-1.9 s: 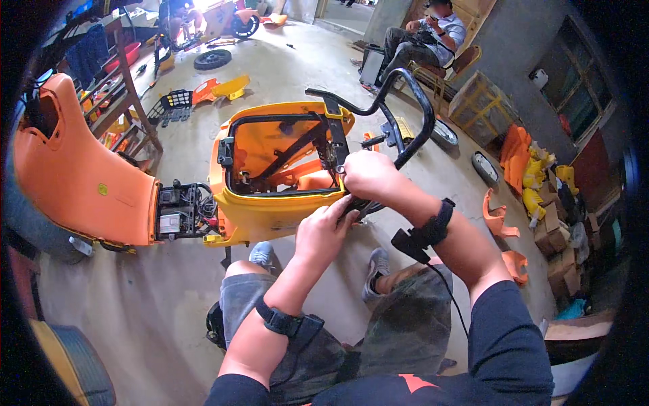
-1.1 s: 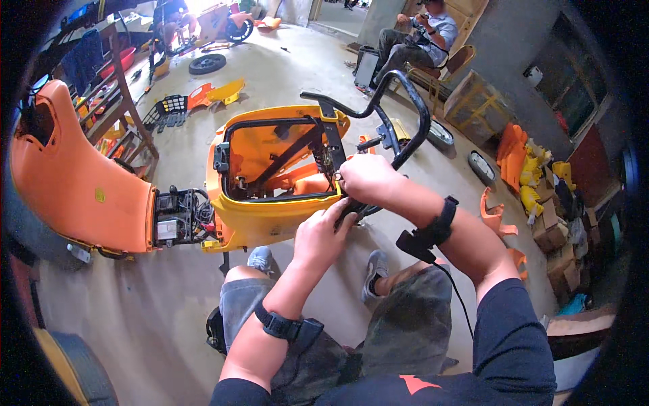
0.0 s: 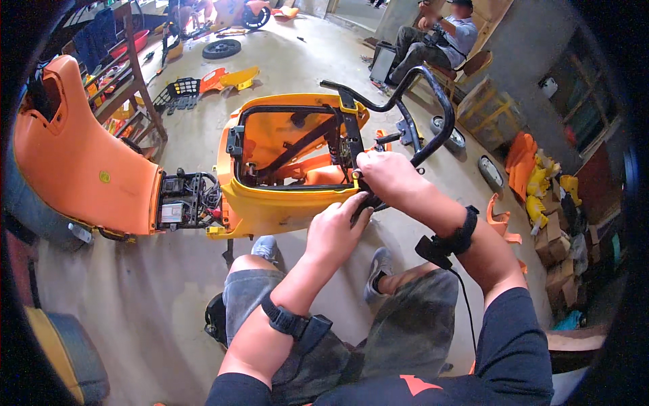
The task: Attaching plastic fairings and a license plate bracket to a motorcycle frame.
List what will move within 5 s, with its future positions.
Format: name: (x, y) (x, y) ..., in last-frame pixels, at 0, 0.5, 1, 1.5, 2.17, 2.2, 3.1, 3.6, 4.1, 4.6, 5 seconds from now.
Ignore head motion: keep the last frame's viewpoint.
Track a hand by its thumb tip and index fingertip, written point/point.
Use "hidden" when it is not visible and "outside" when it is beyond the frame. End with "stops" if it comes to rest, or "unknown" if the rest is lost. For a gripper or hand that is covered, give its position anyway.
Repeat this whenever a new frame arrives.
small metal wrench: (387, 173) (393, 176) (394, 175) (389, 178) (390, 176) (389, 177) (390, 172) (356, 169) (360, 175) (362, 177) (360, 170)
left hand: (369, 211)/(362, 195) (370, 211)/(362, 194) (368, 212)/(360, 195) (369, 212)/(362, 194) (367, 210)/(343, 196) (367, 209)/(341, 196) (368, 210)/(347, 205) stops
right hand: (367, 174)/(366, 168) (369, 176)/(371, 170) (370, 174)/(372, 168) (369, 176)/(369, 171) (371, 184)/(369, 171) (371, 185)/(368, 172) (364, 177)/(371, 176) (367, 177)/(371, 178) (367, 177)/(370, 173) (367, 179)/(373, 179) (364, 178)/(372, 180)

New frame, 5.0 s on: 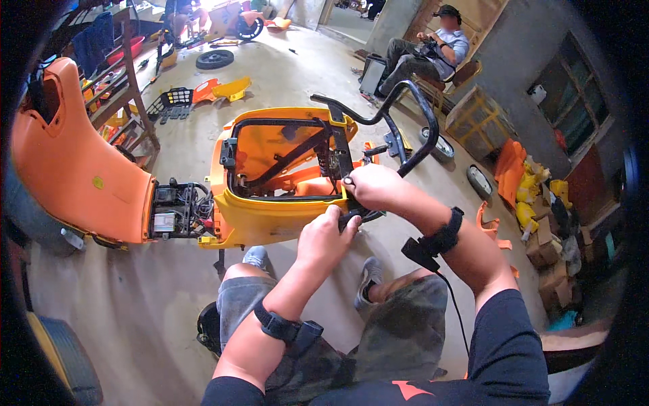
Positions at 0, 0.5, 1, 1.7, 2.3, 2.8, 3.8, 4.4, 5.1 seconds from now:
small metal wrench: (349, 182) (345, 183) (345, 184) (347, 186) (344, 184) (344, 185) (387, 203) (370, 253) (351, 265)
left hand: (357, 220)/(337, 218) (356, 219)/(337, 218) (356, 221)/(337, 218) (356, 220)/(336, 219) (355, 221)/(337, 217) (355, 220)/(335, 217) (327, 213)/(315, 220) (325, 233)/(346, 241) (333, 239)/(343, 242)
right hand: (352, 189)/(360, 190) (355, 192)/(357, 191) (355, 190)/(359, 192) (358, 192)/(361, 190) (349, 190)/(358, 190) (354, 189)/(357, 187) (375, 202)/(375, 210) (359, 250)/(358, 244) (348, 272)/(344, 260)

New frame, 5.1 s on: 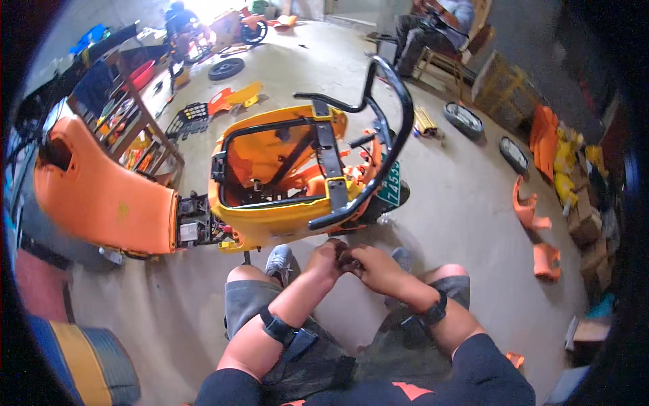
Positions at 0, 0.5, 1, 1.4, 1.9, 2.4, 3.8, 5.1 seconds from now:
small metal wrench: (354, 264) (377, 241) (377, 237) (382, 209) (355, 174) stops
single metal bolt: hidden hidden hidden (354, 212) (344, 178) hidden hidden (338, 184)
left hand: (336, 236)/(347, 240) (354, 236)/(363, 240) (351, 226)/(357, 231) (356, 216)/(368, 226) (351, 212)/(359, 229) (354, 216)/(364, 215) (345, 213)/(356, 208) (343, 211)/(356, 213)
right hand: (350, 271)/(346, 259) (364, 242)/(363, 232) (360, 239)/(363, 231) (363, 213)/(366, 206) (351, 180)/(352, 172) stops

